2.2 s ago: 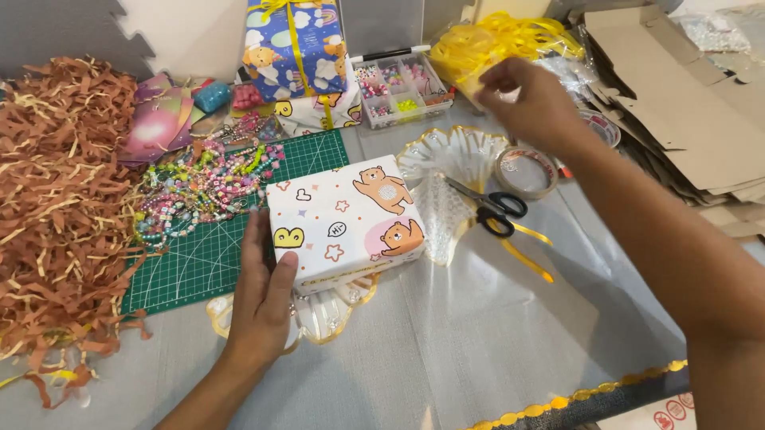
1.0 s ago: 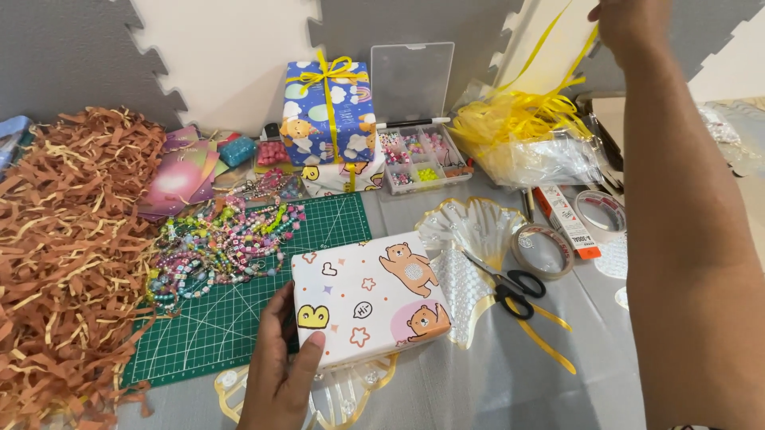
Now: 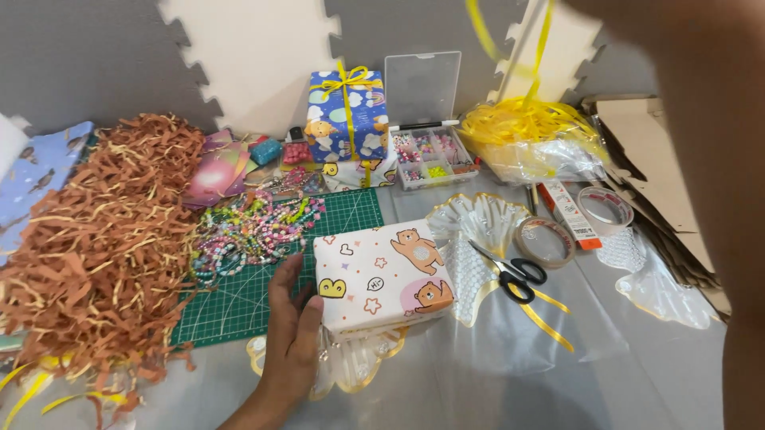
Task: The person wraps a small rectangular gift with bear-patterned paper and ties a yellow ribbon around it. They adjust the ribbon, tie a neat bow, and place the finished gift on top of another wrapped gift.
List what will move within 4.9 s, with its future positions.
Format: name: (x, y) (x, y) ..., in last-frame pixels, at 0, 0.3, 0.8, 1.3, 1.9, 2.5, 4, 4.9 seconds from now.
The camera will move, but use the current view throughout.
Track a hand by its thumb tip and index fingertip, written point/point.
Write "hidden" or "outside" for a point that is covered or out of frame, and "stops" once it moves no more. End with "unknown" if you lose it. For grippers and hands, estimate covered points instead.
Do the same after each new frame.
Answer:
long yellow ribbon strip: (543, 42) (404, 270) (399, 129) (474, 251) (408, 269) (429, 239) (420, 254) (458, 321)
left hand: (313, 300)/(295, 259) (322, 263)/(319, 219) (218, 173)/(229, 213) (326, 254)/(324, 278) (352, 284)/(353, 303) (298, 249)/(341, 227) (336, 146)/(291, 119) (328, 347)/(331, 345)
right hand: (455, 22)/(461, 27) (394, 221)/(403, 221) (565, 83)/(572, 86) (505, 197)/(480, 165) (426, 274)/(423, 278) (451, 241)/(454, 236) (445, 251)/(441, 252) (482, 333)/(472, 332)

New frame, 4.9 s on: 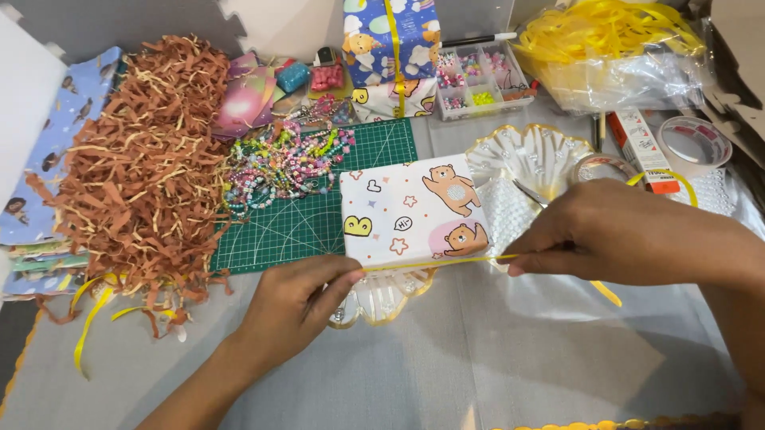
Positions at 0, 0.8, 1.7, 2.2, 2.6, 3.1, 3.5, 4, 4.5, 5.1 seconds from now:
long yellow ribbon strip: (490, 258) (529, 319) (471, 322) (471, 313) (459, 314) (459, 314) (457, 316) (477, 287) (507, 248) (500, 231)
left hand: (352, 276)/(356, 274) (339, 302)/(329, 303) (341, 294)/(347, 280) (345, 304)/(346, 300) (340, 306)/(345, 299) (333, 301)/(331, 297) (329, 302)/(328, 293) (339, 294)/(336, 297) (338, 292)/(331, 297) (329, 264)/(323, 266)
right hand: (516, 272)/(506, 271) (566, 363)/(526, 280) (491, 328)/(509, 323) (492, 317)/(498, 311) (508, 311)/(471, 309) (514, 335)/(476, 311) (503, 361)/(474, 316) (522, 332)/(494, 281) (510, 302)/(501, 259) (489, 279)/(507, 256)

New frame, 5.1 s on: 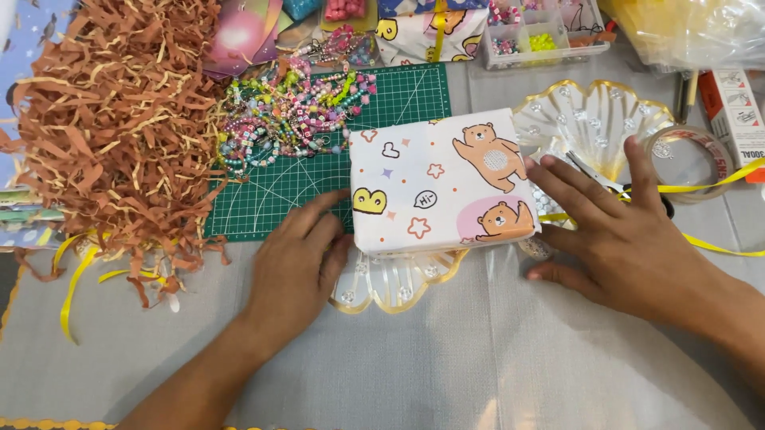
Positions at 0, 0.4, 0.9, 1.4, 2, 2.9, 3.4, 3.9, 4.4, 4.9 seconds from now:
white bear-patterned gift box: (440, 183) (442, 196) (442, 225) (438, 226) (438, 226) (438, 226) (438, 226) (438, 226) (438, 226) (427, 219)
long yellow ribbon strip: (550, 217) (551, 244) (553, 245) (576, 222) (552, 224) (576, 215) (599, 196) (490, 149) (441, 158) (416, 178)
left hand: (342, 239)/(335, 240) (342, 248)/(337, 247) (337, 256)/(325, 268) (326, 252)/(317, 261) (292, 223)/(301, 241) (286, 214)/(296, 240) (289, 210)/(310, 226) (325, 206)/(310, 181) (391, 198)/(391, 161) (295, 154)/(285, 138)
right hand: (527, 270)/(550, 244) (548, 277)/(548, 269) (567, 283)/(544, 268) (568, 255)/(547, 236) (562, 226)/(568, 221) (648, 188)/(640, 190) (676, 147)/(673, 156) (497, 168)/(469, 154) (456, 195)/(467, 179) (439, 179)/(440, 164)

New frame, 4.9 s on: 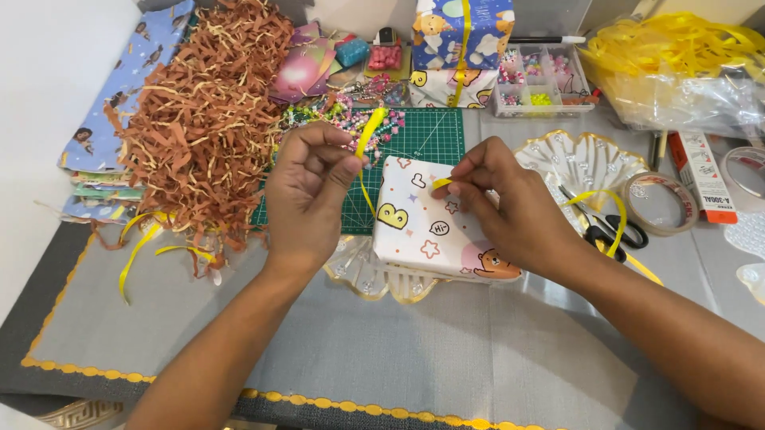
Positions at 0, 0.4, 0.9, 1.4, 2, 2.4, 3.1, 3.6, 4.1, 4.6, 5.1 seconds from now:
white bear-patterned gift box: (445, 222) (439, 216) (445, 229) (445, 229) (445, 229) (445, 229) (445, 229) (476, 267) (474, 302) (472, 296) (461, 294)
long yellow ribbon strip: (440, 184) (449, 176) (432, 177) (418, 188) (421, 195) (415, 202) (414, 209) (457, 242) (441, 303) (459, 326) (459, 314)
left hand: (353, 155)/(347, 143) (314, 136)/(308, 105) (458, 144)/(461, 131) (440, 139)/(454, 130) (381, 220)/(382, 236) (407, 315)/(396, 320) (422, 300)/(427, 311) (422, 305)/(419, 317) (396, 225)/(397, 233) (400, 250)/(404, 257) (398, 274)/(410, 258)
right hand: (457, 190)/(459, 178) (468, 178)/(479, 170) (434, 162)/(443, 157) (427, 175)/(421, 178) (425, 166)/(425, 164) (405, 161)/(415, 167) (409, 164)/(415, 171) (433, 192)/(439, 194) (406, 267)/(412, 267) (409, 259)/(424, 257) (451, 275)/(423, 273)

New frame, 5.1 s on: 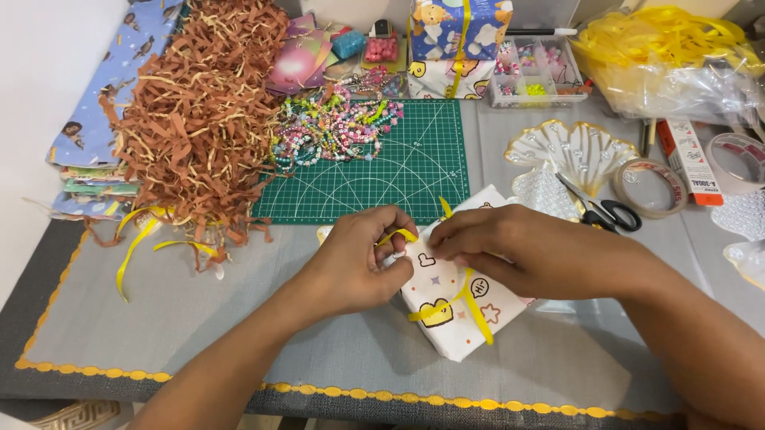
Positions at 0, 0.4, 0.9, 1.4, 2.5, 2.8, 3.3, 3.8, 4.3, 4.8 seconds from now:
white bear-patterned gift box: (469, 274) (471, 275) (462, 270) (461, 269) (470, 269) (494, 274) (498, 273) (502, 271) (488, 270) (489, 269)
long yellow ribbon strip: (465, 295) (469, 299) (451, 267) (449, 270) (450, 279) (469, 294) (482, 280) (501, 241) (483, 313) (469, 289)
left hand: (403, 259)/(414, 243) (407, 233)/(410, 244) (402, 226)/(396, 241) (426, 254)/(430, 245) (441, 268)/(428, 274) (454, 295)/(434, 305) (436, 288)/(451, 272) (460, 297)/(511, 264) (508, 262)/(520, 248) (384, 291)/(377, 293)
right hand: (457, 256)/(429, 256) (474, 255)/(460, 265) (426, 228)/(411, 233) (425, 248)/(420, 242) (446, 280)/(459, 280) (469, 293)/(473, 293) (487, 293)/(493, 292) (492, 294)/(485, 282) (481, 291)/(500, 299) (477, 288)/(482, 281)

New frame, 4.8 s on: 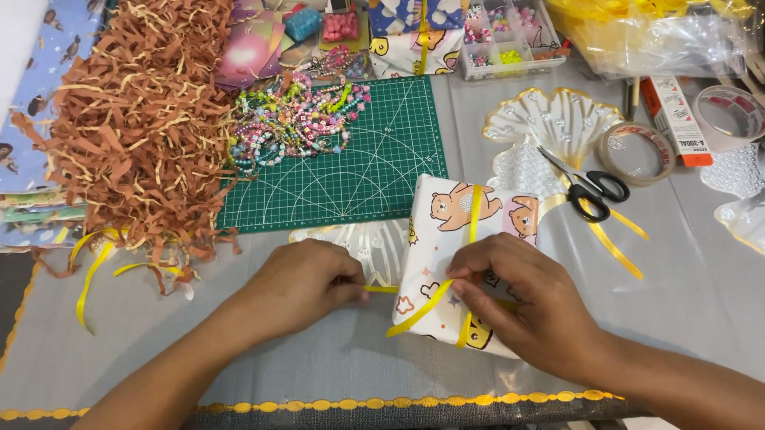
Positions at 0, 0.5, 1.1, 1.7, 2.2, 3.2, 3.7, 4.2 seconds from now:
white bear-patterned gift box: (466, 265) (474, 266) (472, 275) (477, 274) (474, 274) (463, 275) (466, 279) (458, 283)
long yellow ribbon strip: (449, 284) (442, 275) (463, 273) (457, 257) (438, 277) (440, 271) (455, 274) (453, 286)
left hand: (363, 293)/(356, 295) (415, 276)/(405, 282) (423, 274)/(426, 271) (445, 295)/(439, 295) (446, 299)/(448, 262) (442, 291)/(429, 255) (434, 293)/(435, 290) (425, 277)/(422, 294)
right hand: (456, 287)/(460, 278) (453, 278)/(457, 269) (476, 281)/(480, 277) (465, 262)/(472, 261) (448, 275)/(448, 283) (433, 287)/(449, 298) (447, 284)/(483, 263) (469, 292)/(483, 252)

